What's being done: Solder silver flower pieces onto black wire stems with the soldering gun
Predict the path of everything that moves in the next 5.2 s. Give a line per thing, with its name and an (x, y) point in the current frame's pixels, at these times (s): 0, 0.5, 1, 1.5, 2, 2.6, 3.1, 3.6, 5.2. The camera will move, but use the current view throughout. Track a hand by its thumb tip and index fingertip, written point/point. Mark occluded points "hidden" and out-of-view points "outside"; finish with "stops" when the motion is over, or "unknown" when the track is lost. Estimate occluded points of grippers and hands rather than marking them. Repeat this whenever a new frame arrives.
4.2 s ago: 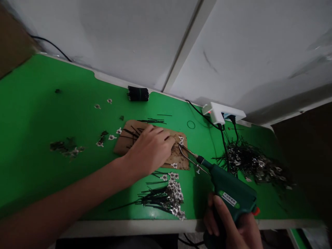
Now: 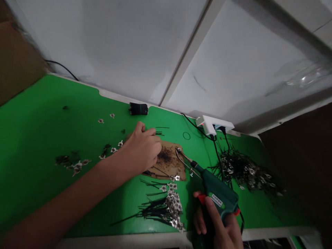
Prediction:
green soldering gun: (218, 195) (220, 196) (218, 195) (226, 205) (219, 200) (216, 197) (214, 196) (213, 196) (232, 206)
left hand: (153, 150)/(150, 156) (156, 149)/(155, 153) (165, 145)/(165, 149) (172, 146)/(171, 151) (169, 147)/(166, 151) (170, 148)/(167, 151) (171, 149)/(170, 155) stops
right hand: (205, 194)/(196, 195) (205, 197)/(196, 197) (207, 197)/(197, 196) (210, 204)/(201, 201) (204, 199)/(195, 200) (218, 204)/(200, 209) (210, 201)/(195, 199) (208, 195)/(193, 199) (225, 212)/(212, 204)

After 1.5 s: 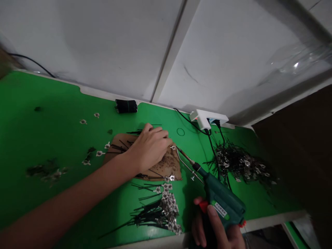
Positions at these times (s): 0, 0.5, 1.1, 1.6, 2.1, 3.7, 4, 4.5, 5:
green soldering gun: (223, 202) (216, 197) (213, 194) (211, 193) (210, 193) (230, 202) (233, 202) (239, 208) (239, 207)
silver flower piece: (173, 147) (173, 147) (173, 147) (173, 147) (173, 147) (173, 147) (173, 145) (174, 156) hidden
left hand: (165, 144)/(164, 149) (162, 145)/(160, 149) (163, 146)/(161, 150) (164, 147)/(164, 153) (164, 147)/(164, 152) (165, 146)/(165, 151) (166, 147)/(165, 151) (166, 154)/(163, 159) (160, 179)/(155, 179)
right hand: (208, 202)/(198, 199) (201, 198)/(192, 199) (216, 201)/(197, 208) (206, 199)/(191, 198) (204, 194)/(190, 198) (223, 209)/(210, 201) (223, 204)/(213, 200) (227, 209)/(218, 205) (228, 209)/(219, 206)

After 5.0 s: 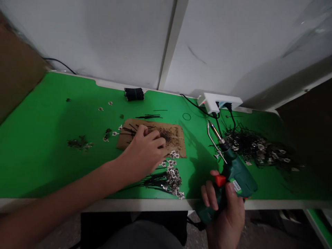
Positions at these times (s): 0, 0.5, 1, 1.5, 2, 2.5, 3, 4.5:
green soldering gun: (238, 178) (237, 180) (284, 151) (238, 90) (217, 90) (236, 97) (248, 99) (272, 98)
bunch of loose silver flower pieces: (80, 144) (80, 144) (80, 144) (80, 144) (88, 145) (86, 140) (137, 130) (179, 140)
left hand: (165, 155)/(161, 155) (161, 163)/(156, 167) (147, 115)/(150, 103) (98, 122)/(98, 105) (101, 142)/(88, 135) (91, 134)/(87, 140) (140, 126)/(135, 135) (181, 161)/(184, 131)
right hand: (227, 179)/(219, 177) (225, 178)/(219, 176) (265, 153)/(255, 142) (214, 99)/(223, 96) (205, 103)/(218, 97) (221, 98)/(226, 100) (238, 97)/(235, 100) (259, 95)/(252, 100)

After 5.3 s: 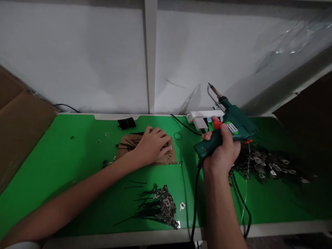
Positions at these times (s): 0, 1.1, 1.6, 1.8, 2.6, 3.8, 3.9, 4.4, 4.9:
green soldering gun: (234, 124) (223, 124) (222, 124) (223, 124) (221, 124) (220, 124) (220, 125) (222, 125) (225, 125)
bunch of loose silver flower pieces: (168, 149) (170, 144) (170, 143) (170, 143) (170, 141) (173, 146) hidden hidden hidden
left hand: (170, 146)/(168, 142) (169, 139)/(167, 143) (171, 144)/(169, 145) (170, 143)/(169, 144) (167, 136)/(168, 137) (172, 149)/(169, 148) (173, 149)/(169, 149) (177, 154)/(175, 150) (180, 166)/(177, 167)
right hand: (223, 124)/(223, 124) (213, 122)/(212, 123) (213, 122)/(212, 123) (213, 122)/(212, 124) (213, 122)/(212, 124) (211, 123)/(211, 124) (212, 123)/(211, 124) (213, 124)/(213, 124) (216, 124)/(216, 124)

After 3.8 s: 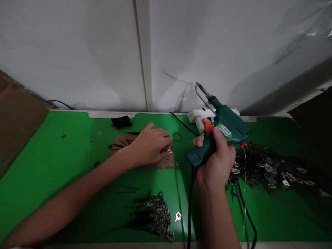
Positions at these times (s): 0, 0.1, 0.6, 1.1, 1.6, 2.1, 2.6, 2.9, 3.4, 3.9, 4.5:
green soldering gun: (227, 127) (227, 127) (229, 128) (233, 128) (234, 128) (233, 127) outside outside outside outside outside
small silver flower piece: (178, 168) (178, 168) (178, 168) (180, 170) (170, 150) (169, 152) hidden hidden hidden hidden hidden
left hand: (169, 151)/(166, 150) (170, 151)/(166, 150) (175, 157)/(173, 152) (177, 170)/(174, 171) (171, 152)/(166, 151) (172, 155)/(168, 150) (206, 193)/(205, 182) (205, 191)/(207, 184) (210, 187)/(209, 188) (173, 161)/(167, 158) (179, 175)/(172, 169)
right hand: (216, 125)/(215, 125) (216, 125)/(216, 125) (218, 126)/(217, 125) (222, 127)/(221, 125) (223, 126)/(221, 125) (222, 127)/(220, 126) outside outside (330, 149)/(323, 140) (325, 147)/(313, 139) (315, 145)/(314, 139)

